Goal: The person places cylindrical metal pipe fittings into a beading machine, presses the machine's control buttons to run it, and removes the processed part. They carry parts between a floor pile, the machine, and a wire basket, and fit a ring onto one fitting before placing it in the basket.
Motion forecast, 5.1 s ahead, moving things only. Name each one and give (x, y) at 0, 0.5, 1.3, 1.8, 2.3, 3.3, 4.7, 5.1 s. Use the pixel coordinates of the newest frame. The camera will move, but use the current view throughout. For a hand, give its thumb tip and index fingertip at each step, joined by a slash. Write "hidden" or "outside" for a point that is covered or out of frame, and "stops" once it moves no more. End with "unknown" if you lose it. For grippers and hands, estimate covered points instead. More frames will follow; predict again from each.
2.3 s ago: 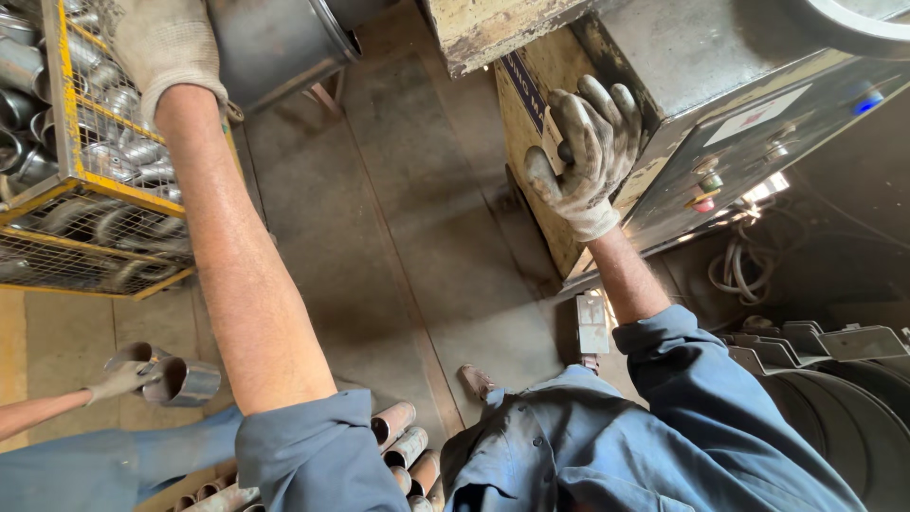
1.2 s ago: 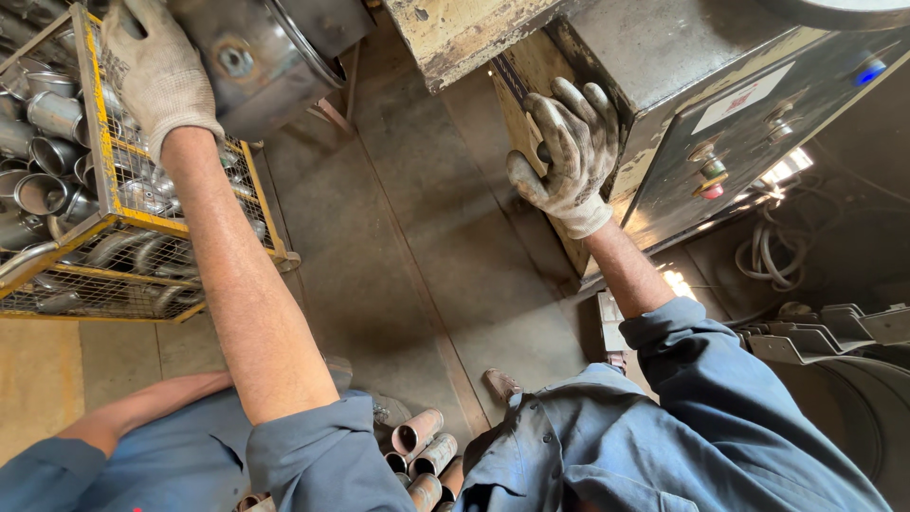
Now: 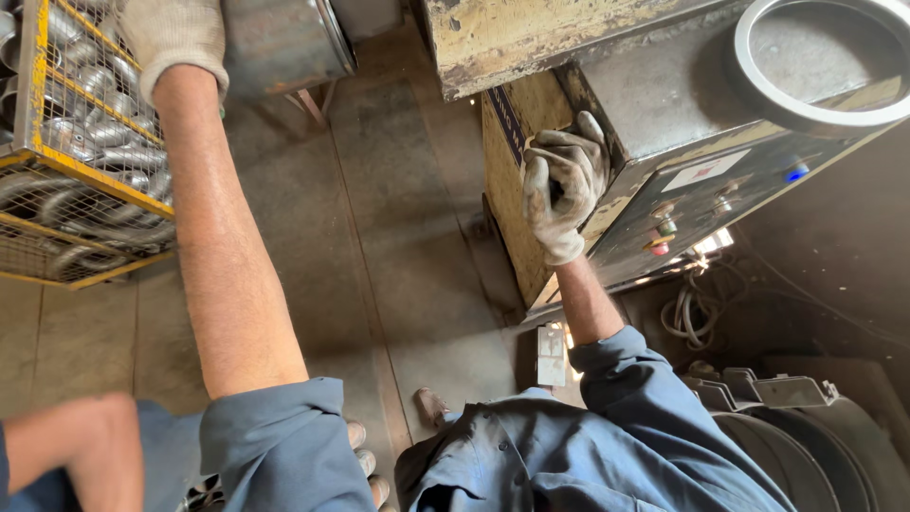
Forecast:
steel cylindrical fitting with side port: hidden hidden (252, 36) (256, 13) (244, 35) (175, 71) (252, 23) (252, 23)
right hand: (536, 154)/(533, 158) (509, 159)/(511, 145) (486, 167)/(528, 123) (365, 206)/(395, 149) (244, 179)/(323, 108) (447, 181)/(472, 127) (524, 153)/(509, 148) (506, 162)/(506, 143)

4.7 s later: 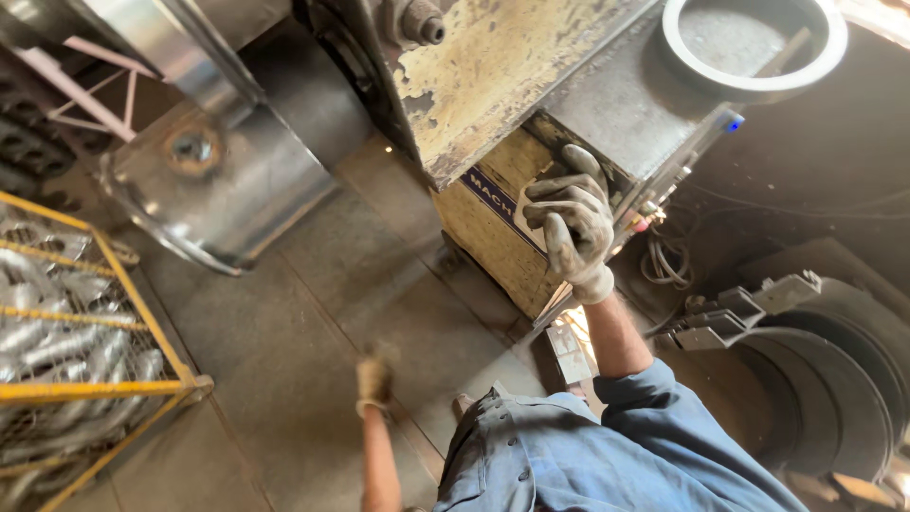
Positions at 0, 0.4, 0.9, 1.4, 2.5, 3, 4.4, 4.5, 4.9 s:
left hand: (384, 337)/(377, 340) (480, 433)/(476, 442) (527, 407)/(526, 419) (569, 457)/(564, 454) (507, 469)/(507, 474) (508, 462)/(511, 468) (506, 431)/(510, 442) (500, 426)/(511, 435) (320, 351)/(327, 338)
right hand: (551, 210)/(534, 210) (537, 224)/(531, 208) (536, 241)/(541, 207) (544, 210)/(544, 201) (542, 194)/(539, 196) (550, 212)/(545, 207) (539, 219)/(537, 209) stops

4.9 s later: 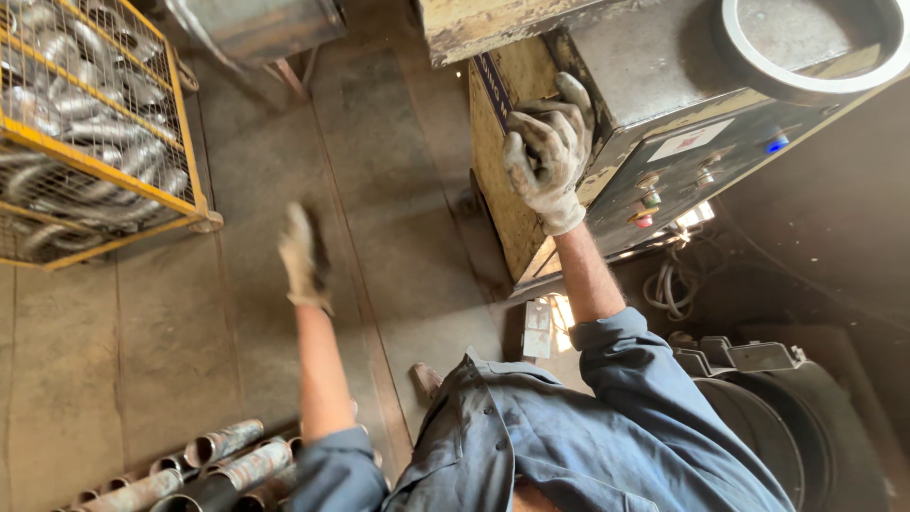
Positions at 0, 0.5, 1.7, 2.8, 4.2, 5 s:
steel cylindrical fitting with side port: (263, 26) (270, 60) (275, 50) (252, 11) (262, 14) outside
left hand: (293, 200)/(308, 196) (247, 81)/(217, 47) (218, 51)/(211, 26) (220, 72)/(182, 37) (247, 48)/(238, 27) (275, 40)/(255, 23)
right hand: (512, 132)/(512, 118) (517, 129)/(516, 112) (515, 125)/(518, 107) (502, 134)/(511, 107) (517, 125)/(521, 105) (519, 114)/(527, 98)

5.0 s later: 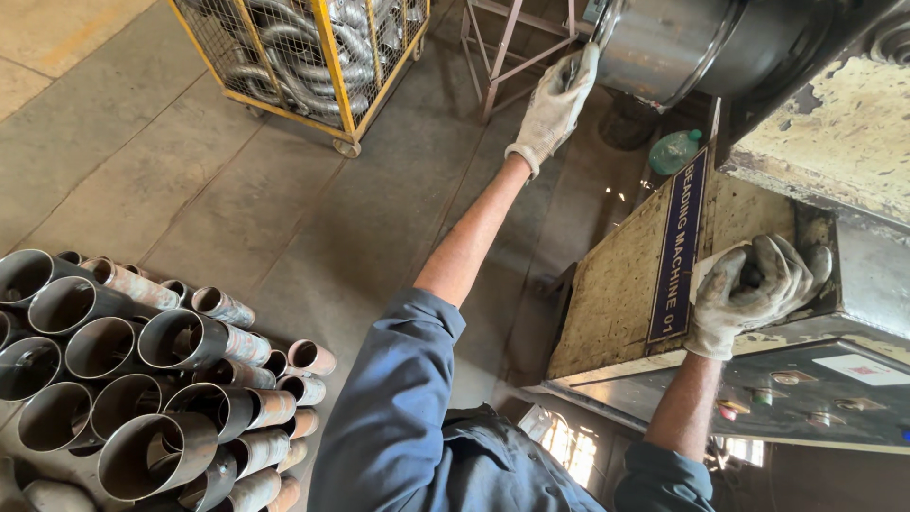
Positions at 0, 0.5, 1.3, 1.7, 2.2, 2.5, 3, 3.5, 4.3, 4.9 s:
steel cylindrical fitting with side port: (661, 46) (603, 51) (612, 40) (626, 62) (638, 71) (649, 69) (661, 41) (633, 51) (640, 35) (637, 44)
left hand: (595, 75)/(585, 55) (555, 65)/(550, 40) (560, 63)/(555, 31) (578, 57)/(575, 40) (592, 69)/(589, 49) (595, 75)/(596, 42) (591, 81)/(604, 38) (562, 54)/(587, 43) (583, 59)/(586, 48) (584, 57)/(586, 64)
right hand: (740, 249)/(758, 242) (718, 258)/(750, 243) (712, 257)/(751, 244) (728, 255)/(757, 242) (732, 256)/(759, 245) (737, 254)/(756, 246) (740, 251)/(761, 241) (723, 261)/(757, 243) (721, 257)/(751, 243) (712, 264)/(760, 235)

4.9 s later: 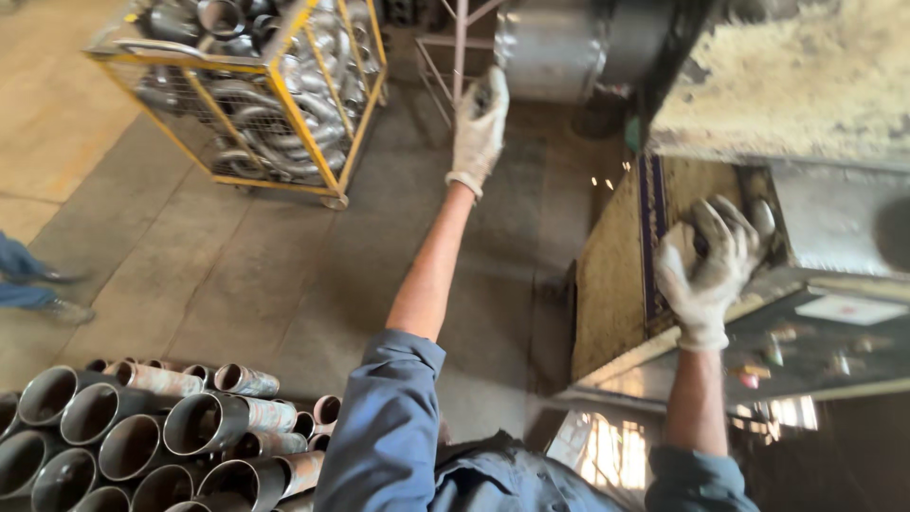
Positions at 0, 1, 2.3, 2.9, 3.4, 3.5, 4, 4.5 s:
steel cylindrical fitting with side port: (549, 54) (516, 77) (523, 70) (421, 346) (424, 397) (430, 388) (404, 342) (348, 317)
flat steel ring: outside outside outside outside hidden hidden hidden (491, 289)
left hand: (503, 78)/(509, 82) (480, 85)/(477, 70) (482, 75)/(486, 66) (415, 327)/(417, 334) (413, 384)/(414, 385) (418, 373)/(420, 375) (406, 341)/(408, 342) (338, 313)/(343, 310)
right hand: (664, 242)/(699, 204) (681, 219)/(722, 186) (660, 201)/(726, 182) (749, 280)/(836, 267) unknown

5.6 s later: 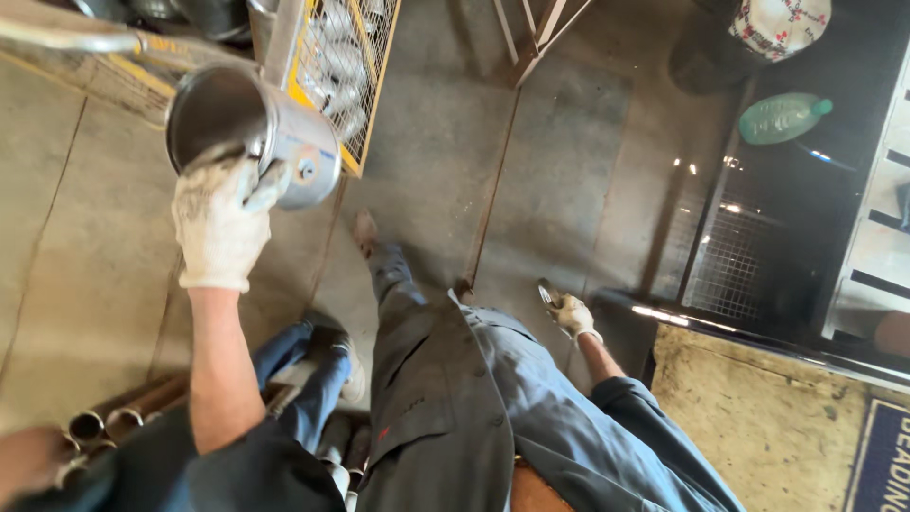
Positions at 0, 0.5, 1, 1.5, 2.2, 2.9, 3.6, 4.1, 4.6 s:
steel cylindrical fitting with side port: (256, 138) (225, 10) outside (218, 1) (222, 9) (217, 4) (241, 36) (279, 78) (252, 49)
flat steel ring: (550, 300) (474, 250) (436, 86) outside outside outside outside (374, 42) outside
left hand: (277, 176)/(260, 189) (236, 63)/(226, 56) outside outside outside outside (244, 89)/(233, 76) (237, 14)/(267, 35) outside
right hand: (537, 302)/(548, 304) (472, 255)/(479, 265) (442, 119)/(456, 124) outside (294, 44)/(316, 35) (277, 25)/(294, 11) (395, 47)/(415, 33) (402, 67)/(418, 62) outside

